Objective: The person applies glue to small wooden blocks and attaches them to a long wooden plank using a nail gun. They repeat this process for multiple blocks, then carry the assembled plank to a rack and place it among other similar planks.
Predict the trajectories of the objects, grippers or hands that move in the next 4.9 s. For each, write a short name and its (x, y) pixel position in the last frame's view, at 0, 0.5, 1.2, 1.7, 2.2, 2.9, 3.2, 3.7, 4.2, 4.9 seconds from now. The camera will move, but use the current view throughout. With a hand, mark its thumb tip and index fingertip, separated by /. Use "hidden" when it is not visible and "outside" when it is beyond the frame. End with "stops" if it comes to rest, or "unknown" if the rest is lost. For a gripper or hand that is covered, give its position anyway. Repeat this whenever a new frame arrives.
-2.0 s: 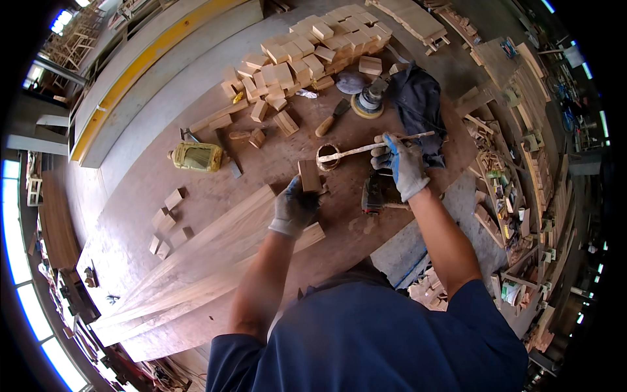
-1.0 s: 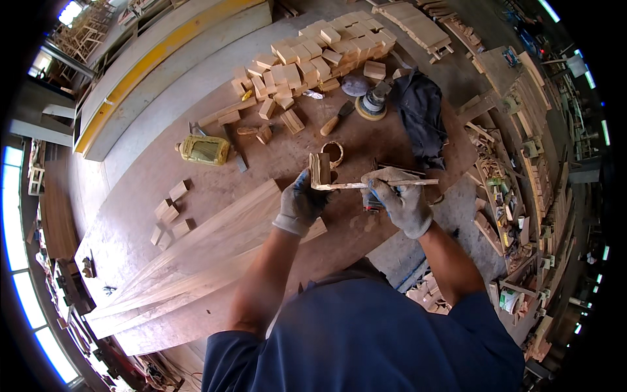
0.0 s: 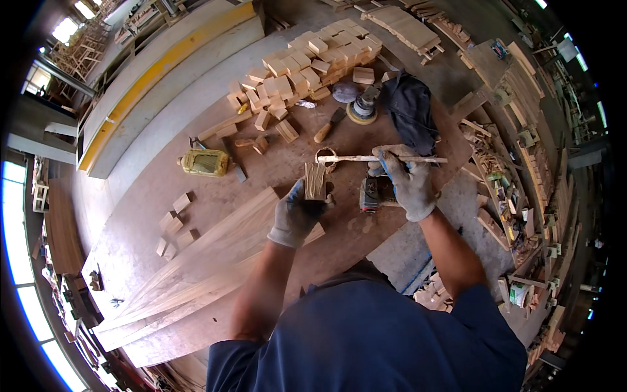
wooden glue stick: (380, 159) (369, 206) (361, 195) (365, 149) (348, 139) stops
small wooden block: (315, 181) (306, 176) (302, 171) (298, 187) (289, 226) (284, 233) (282, 231) (304, 230) stops
left hand: (297, 182)/(317, 174) (290, 178)/(308, 169) (286, 174)/(303, 165) (304, 202)/(299, 187) (289, 228)/(293, 223) (289, 244)/(286, 231) (288, 244)/(280, 232) (301, 239)/(299, 221) (302, 237)/(300, 218) (308, 237)/(300, 215)
right hand: (384, 153)/(377, 154) (369, 209)/(362, 205) (367, 203)/(359, 201) (361, 148)/(358, 148) (333, 181)/(339, 175) (314, 233)/(308, 217) (312, 231)/(308, 213) (344, 252)/(342, 231) (341, 253)/(340, 232) (311, 236)/(314, 225)

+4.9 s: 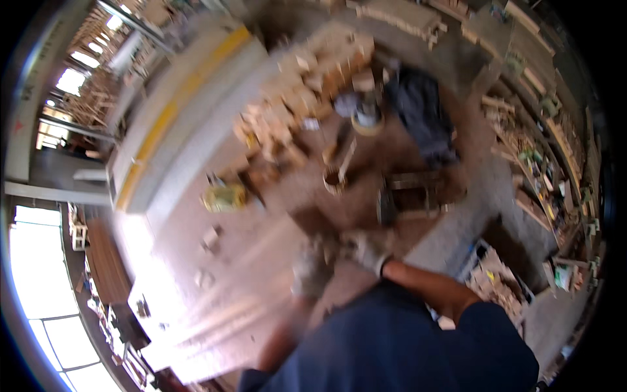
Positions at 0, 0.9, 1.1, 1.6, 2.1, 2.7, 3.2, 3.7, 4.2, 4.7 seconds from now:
right hand: (338, 251)/(342, 239) (335, 242)/(339, 238) (335, 240)/(341, 236) (325, 244)/(334, 243) (326, 243)/(334, 237) (327, 244)/(335, 238) (328, 248)/(337, 239) (328, 248)/(337, 240) (346, 248)/(351, 244) (416, 215)/(411, 187)

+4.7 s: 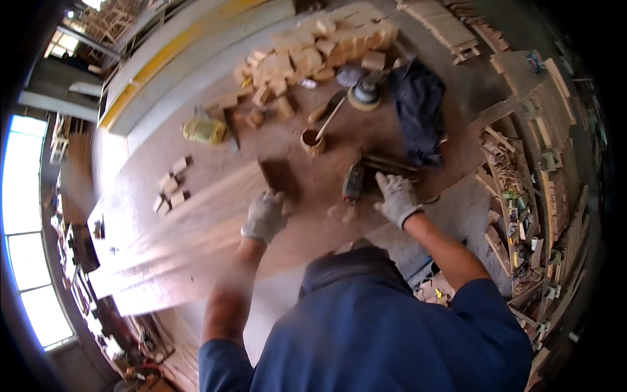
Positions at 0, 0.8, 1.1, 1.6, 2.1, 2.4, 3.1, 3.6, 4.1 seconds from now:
pneumatic nail gun: (370, 180) (345, 187) (328, 187) (321, 190) (319, 191) (321, 190) (287, 182) (215, 200) (189, 218)
left hand: (289, 209)/(282, 199) (280, 219)/(279, 200) (283, 218)/(281, 199) (283, 218)/(280, 200) (283, 218)/(280, 200) (284, 217)/(281, 199) (283, 208)/(285, 201) (302, 196)/(297, 187) (310, 194)/(307, 186)
right hand: (377, 202)/(379, 173) (359, 197)/(353, 183) (338, 205)/(337, 198) (332, 206)/(332, 198) (332, 208)/(329, 198) (333, 207)/(330, 197) (322, 194)/(313, 178) (284, 192)/(276, 179) (260, 197)/(261, 188)

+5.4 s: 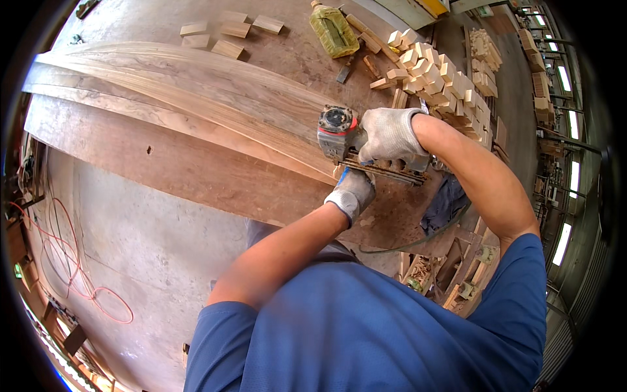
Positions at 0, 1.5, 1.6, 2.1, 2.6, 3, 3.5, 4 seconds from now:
small wooden block: (342, 171) (333, 158) (333, 159) (337, 161) (334, 168) (340, 164) hidden hidden
pneumatic nail gun: (348, 139) (413, 201) (405, 198) (399, 219) stops
long narrow wooden plank: (178, 99) (178, 99) (178, 99) (178, 99) (172, 102) (172, 97) (126, 108) (145, 136)
left hand: (366, 179)/(371, 164) (327, 170)/(336, 159) (326, 175)/(334, 161) (334, 167)/(334, 161) (321, 186)/(328, 162) (265, 192)/(254, 174) (161, 114)/(174, 119) (169, 139)/(176, 137)
right hand: (367, 158)/(381, 156) (405, 214)/(414, 204) (398, 210)/(408, 203) (378, 199)/(387, 184) (330, 177)/(340, 160) (340, 176)/(348, 160) (344, 225)/(354, 213) (372, 231)/(381, 224)

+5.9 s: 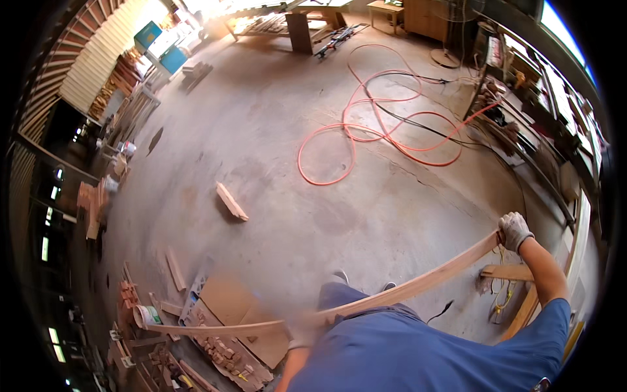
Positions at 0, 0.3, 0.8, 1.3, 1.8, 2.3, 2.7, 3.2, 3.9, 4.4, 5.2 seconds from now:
long narrow wooden plank: (328, 316) (312, 283) (278, 217) (261, 142) (249, 108) (239, 82) (240, 56) (238, 45) (246, 26) (255, 13) (258, 10)
left hand: (300, 312)/(306, 314) (287, 293)/(296, 293) (281, 227)/(278, 231) (242, 163)/(255, 163) (241, 124)/(247, 129) (238, 89)/(240, 93) (233, 59)/(237, 61) (236, 46)/(238, 47) (248, 12)/(249, 14) (259, 8)/(262, 11) (257, 8)/(258, 11)
right hand: (504, 238)/(506, 233) (459, 172)/(460, 166) (403, 97)/(402, 92) (356, 54)/(356, 51) (325, 37)/(326, 35) (330, 33)/(330, 31) (325, 23)/(325, 21) (318, 24)/(318, 21) (248, 14)/(249, 19) (267, 8)/(269, 10) (281, 3)/(282, 2)

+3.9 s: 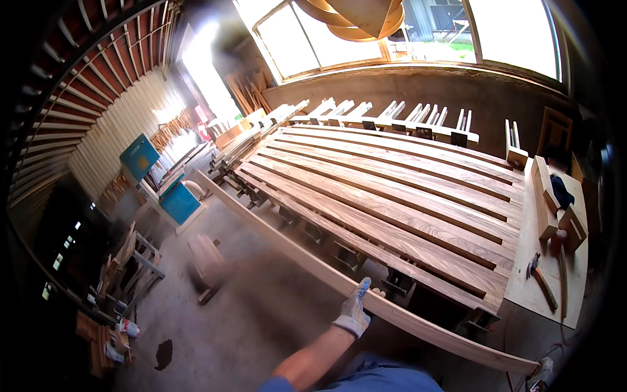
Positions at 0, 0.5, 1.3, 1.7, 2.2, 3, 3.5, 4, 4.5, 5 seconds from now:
small wooden block: hidden hidden hidden (517, 245) (521, 208) stops
long narrow wooden plank: (338, 281) (355, 221) (358, 201) (409, 196) (415, 180) (428, 174) stops
left hand: (367, 280)/(367, 284) (379, 221)/(381, 227) (352, 188)/(353, 194) (389, 225)/(379, 216) (388, 234)/(380, 216) (386, 228)/(382, 212) (390, 228)/(384, 212) (389, 228)/(383, 213) stops
right hand: (365, 289)/(364, 300) (443, 291)/(447, 298) (501, 297)/(507, 298) (521, 259)/(522, 254) (523, 222)/(523, 215) (516, 277)/(515, 281) (506, 283)/(507, 280) stops

